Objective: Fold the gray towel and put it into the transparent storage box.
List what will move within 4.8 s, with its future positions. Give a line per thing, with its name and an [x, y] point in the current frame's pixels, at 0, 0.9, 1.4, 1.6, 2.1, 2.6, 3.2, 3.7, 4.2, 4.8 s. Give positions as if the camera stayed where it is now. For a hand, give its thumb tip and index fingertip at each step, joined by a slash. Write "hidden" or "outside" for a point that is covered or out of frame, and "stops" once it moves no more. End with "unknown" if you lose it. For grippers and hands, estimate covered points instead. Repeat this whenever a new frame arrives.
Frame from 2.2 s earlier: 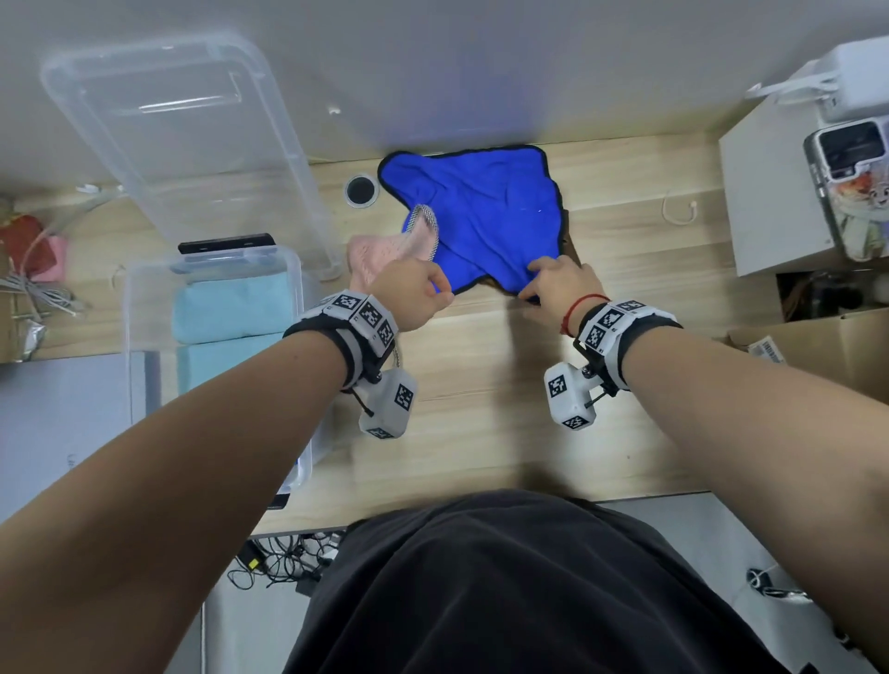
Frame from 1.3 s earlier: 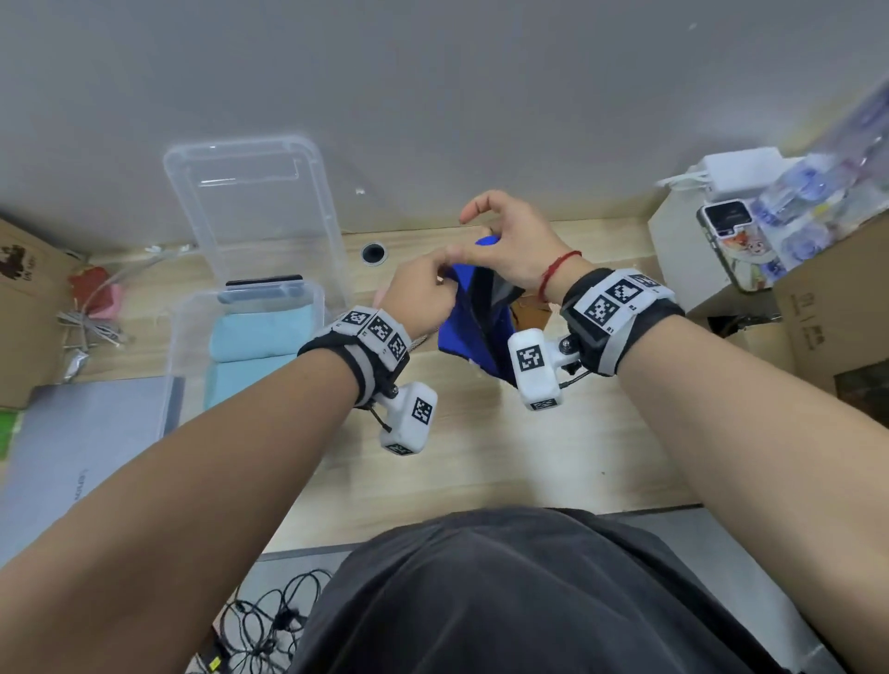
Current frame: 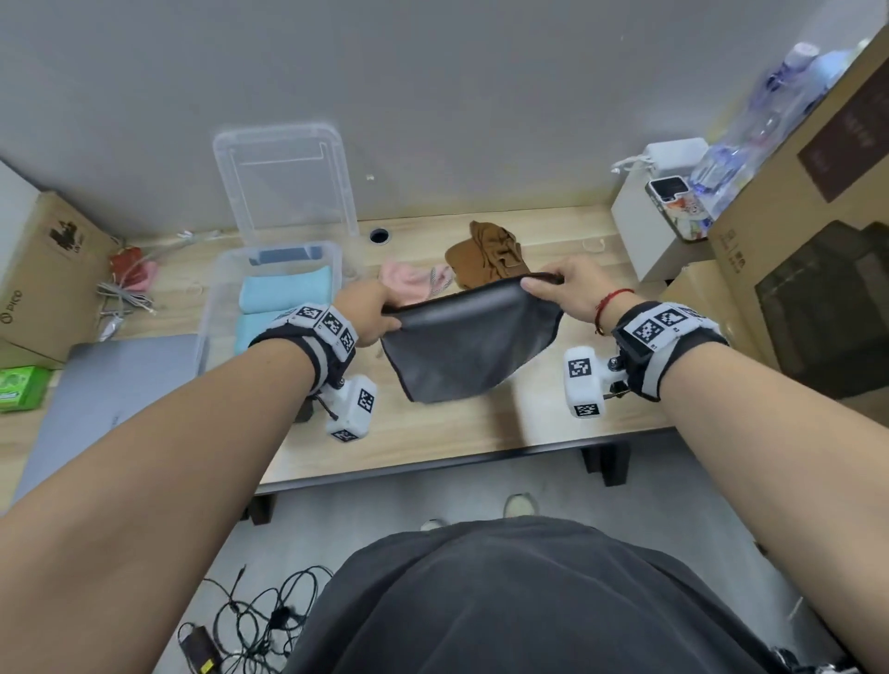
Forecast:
gray and blue towel: [469, 338] [493, 309] [486, 384] [486, 382] [484, 380] [493, 377] [486, 372] [441, 382] [444, 376] [445, 391]
left hand: [401, 318]/[392, 319] [426, 299]/[418, 320] [432, 388]/[421, 406] [426, 368]/[422, 381] [417, 355]/[412, 360] [460, 364]/[452, 348] [481, 398]/[487, 376] [406, 403]/[415, 391] [412, 389]/[411, 386] [414, 416]/[430, 409]
right hand: [520, 285]/[533, 298] [564, 280]/[572, 302] [557, 371]/[558, 386] [548, 345]/[547, 356] [540, 337]/[544, 344] [530, 369]/[556, 366] [526, 364]/[541, 366] [438, 364]/[448, 361] [420, 388]/[419, 384] [467, 443]/[460, 404]

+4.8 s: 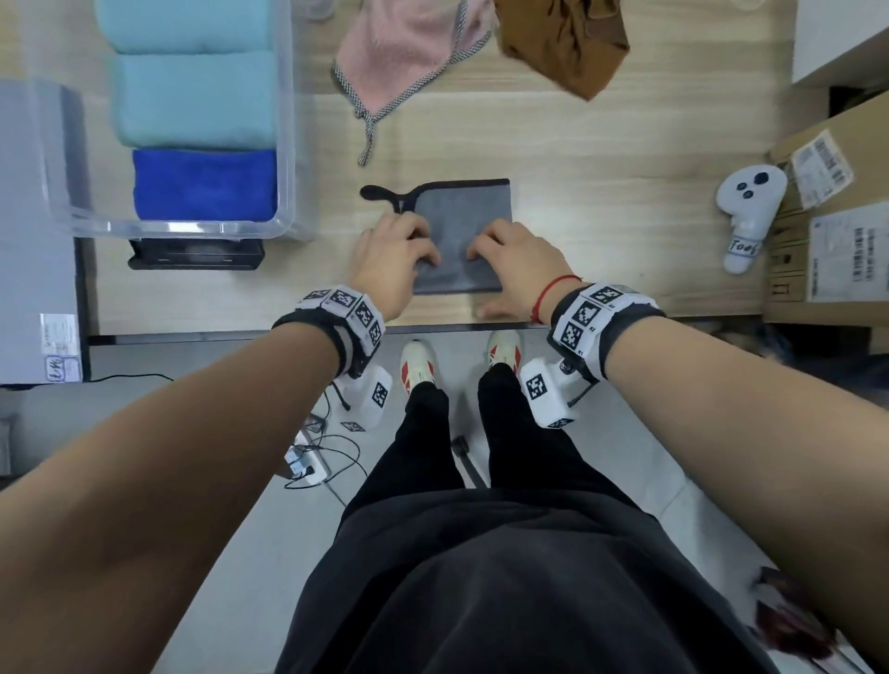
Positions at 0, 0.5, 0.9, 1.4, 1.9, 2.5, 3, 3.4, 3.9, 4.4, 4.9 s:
gray and blue towel: [458, 236] [466, 278] [473, 258] [471, 253] [469, 257] [471, 264] [489, 216] [348, 99] [143, 108] [189, 181] [186, 185]
left hand: [412, 268]/[434, 260] [449, 339]/[451, 277] [443, 278]/[420, 281] [425, 241]/[408, 267] [432, 252]/[407, 227] [432, 264]/[424, 244] [445, 226]/[423, 228] [269, 94]/[268, 100] [70, 94]/[58, 99] [112, 155]/[90, 157] [158, 182]/[145, 162]
right hand: [479, 313]/[476, 257] [510, 314]/[490, 296] [517, 250]/[506, 250] [504, 263]/[525, 266] [498, 234]/[522, 234] [497, 243]/[510, 234] [526, 178]/[518, 178] [405, 57]/[419, 66] [207, 77]/[236, 84] [243, 147]/[273, 146] [230, 185]/[225, 164]

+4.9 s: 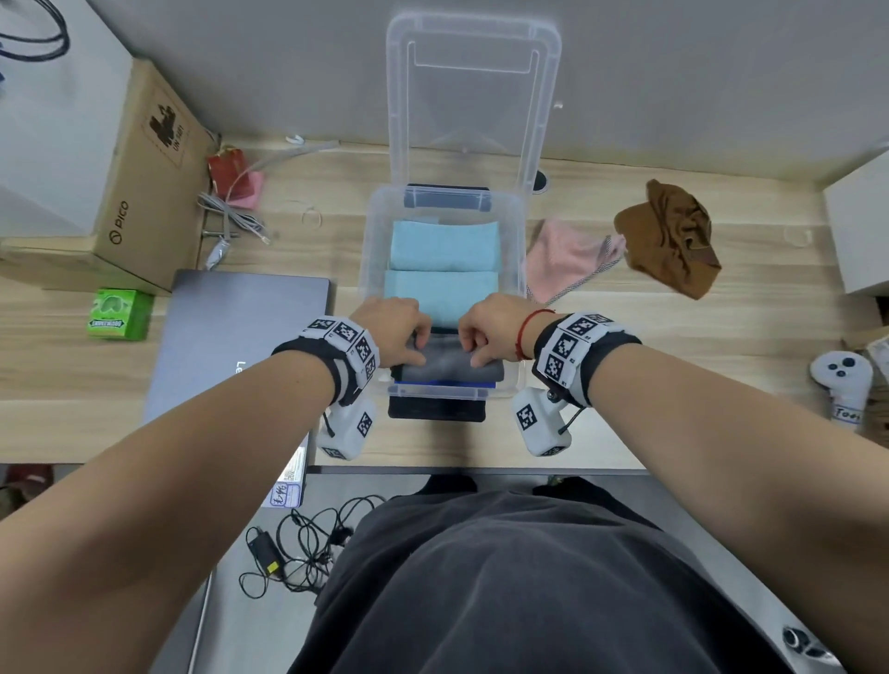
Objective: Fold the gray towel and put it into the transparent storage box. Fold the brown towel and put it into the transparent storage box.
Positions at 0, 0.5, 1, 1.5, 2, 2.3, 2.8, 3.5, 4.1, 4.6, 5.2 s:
gray and blue towel: [446, 361] [443, 362] [465, 351] stops
brown towel: [668, 238] [668, 238] [668, 238] [668, 238] [659, 235] [672, 262] [664, 302] [690, 278] [685, 323] [690, 292] [751, 219]
left hand: [424, 358]/[418, 344] [409, 383]/[414, 349] [451, 313]/[423, 299] [610, 266]/[599, 260] [662, 299]/[647, 295] [676, 317]/[663, 292] [691, 264]/[684, 271] [728, 211]/[701, 247] [716, 196]/[676, 253] [699, 198]/[671, 242] [753, 147]/[708, 207]
right hand: [476, 362]/[473, 347] [476, 369]/[477, 347] [488, 315]/[493, 303] [669, 255]/[669, 252] [700, 303]/[683, 276] [684, 317]/[682, 314] [730, 262]/[722, 263] [811, 254]/[847, 280] [787, 360]/[822, 370] [849, 264]/[839, 278] outside

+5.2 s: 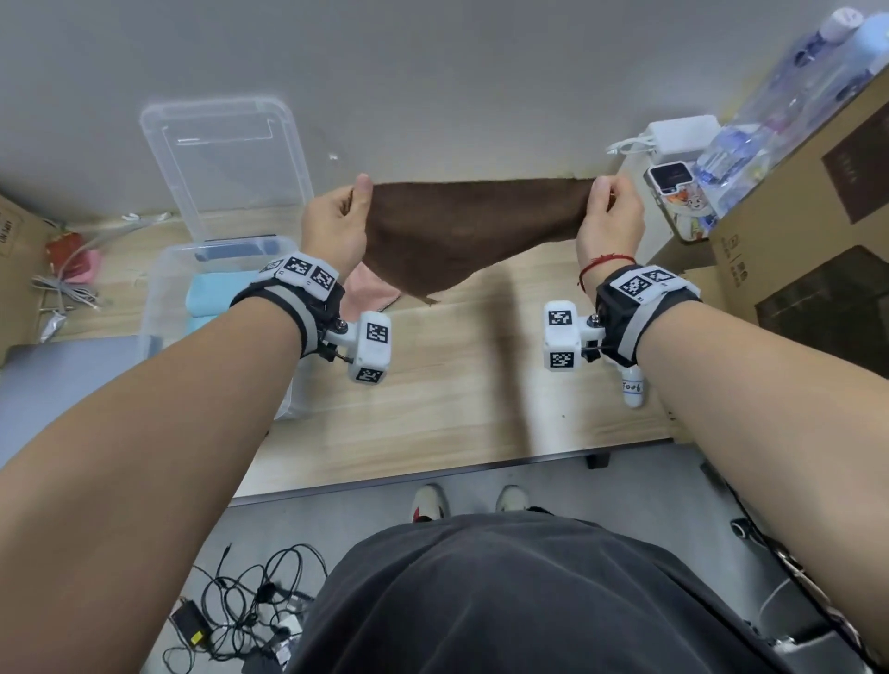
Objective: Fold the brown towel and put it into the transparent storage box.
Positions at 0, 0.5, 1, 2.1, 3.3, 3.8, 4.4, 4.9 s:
brown towel: [465, 229] [475, 373] [473, 385] [470, 376] [415, 386] [416, 389] [425, 391] [426, 391]
left hand: [366, 176]/[354, 227] [404, 372]/[385, 404] [396, 376]/[389, 401] [450, 386]/[449, 366] [358, 369]/[388, 390] [407, 422]/[384, 397] [409, 429]/[386, 395] [425, 444]/[418, 420]
right hand: [606, 180]/[591, 196] [570, 361]/[566, 372] [553, 350]/[551, 357] [522, 356]/[546, 358] [384, 388]/[390, 377] [445, 412]/[454, 390] [488, 412]/[478, 397] [458, 446]/[461, 414]

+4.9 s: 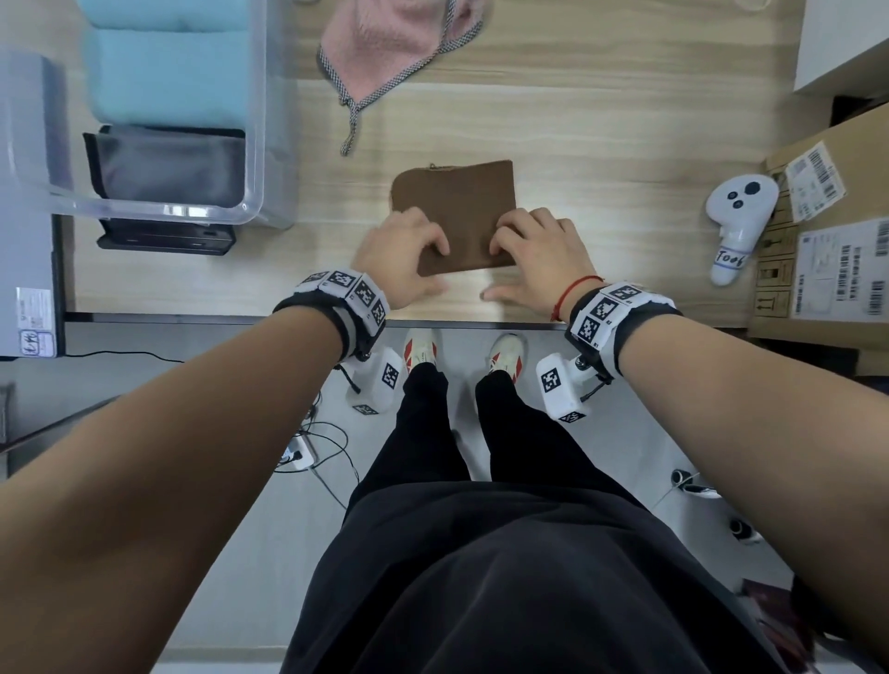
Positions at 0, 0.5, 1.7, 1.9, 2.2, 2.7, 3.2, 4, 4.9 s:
brown towel: [458, 215] [476, 272] [479, 269] [481, 266] [481, 264] [503, 270] [418, 97] [35, 1] [43, 4]
left hand: [447, 286]/[441, 253] [434, 345]/[448, 289] [426, 248]/[395, 276] [429, 240]/[397, 265] [432, 242]/[401, 237] [450, 270]/[444, 254] [352, 117]/[340, 80] [50, 18]/[89, 24] [73, 56]/[85, 61]
right hand: [488, 295]/[498, 255] [518, 338]/[515, 301] [526, 250]/[527, 256] [527, 248]/[531, 257] [527, 251]/[542, 242] [537, 249]/[543, 237] [482, 65]/[473, 52] [207, 23]/[204, 27] [223, 50]/[229, 65]

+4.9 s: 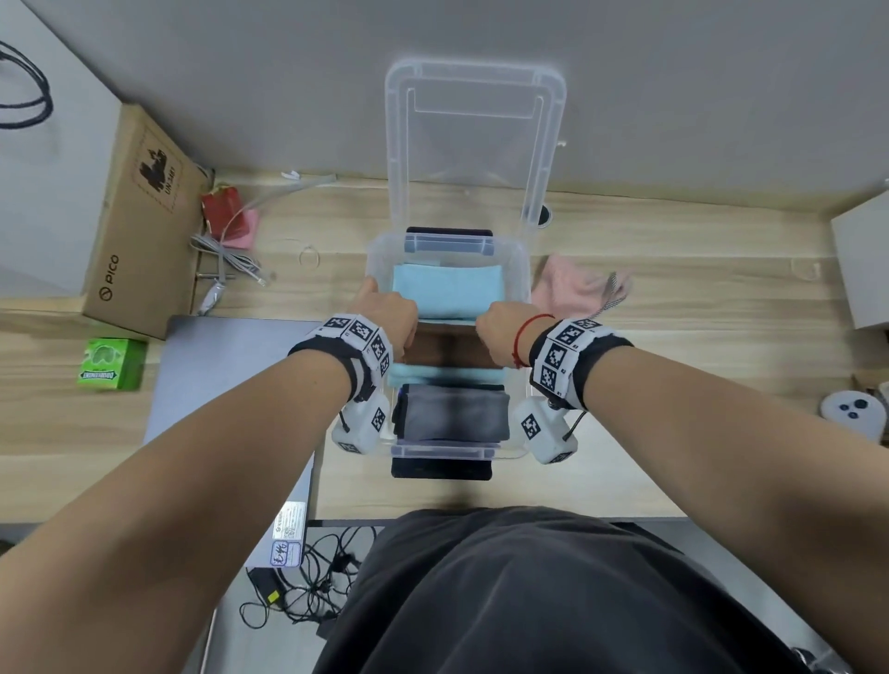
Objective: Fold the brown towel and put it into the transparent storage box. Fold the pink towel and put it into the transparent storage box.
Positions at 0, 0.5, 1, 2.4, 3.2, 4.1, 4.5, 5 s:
pink towel: [575, 288] [575, 288] [566, 301] [719, 312] [677, 344] [647, 355] stops
left hand: [390, 343]/[397, 345] [513, 288]/[512, 288] [559, 301]/[572, 302] [689, 255]/[677, 274] [633, 350]/[623, 364] [598, 327]/[595, 318] [624, 341]/[642, 311] [653, 392]/[672, 367]
right hand: [502, 341]/[500, 347] [591, 292]/[582, 277] [621, 332]/[602, 296] [819, 276]/[814, 283] [746, 364]/[750, 374] [712, 330]/[716, 324] [704, 347]/[716, 348] [709, 354]/[740, 365]

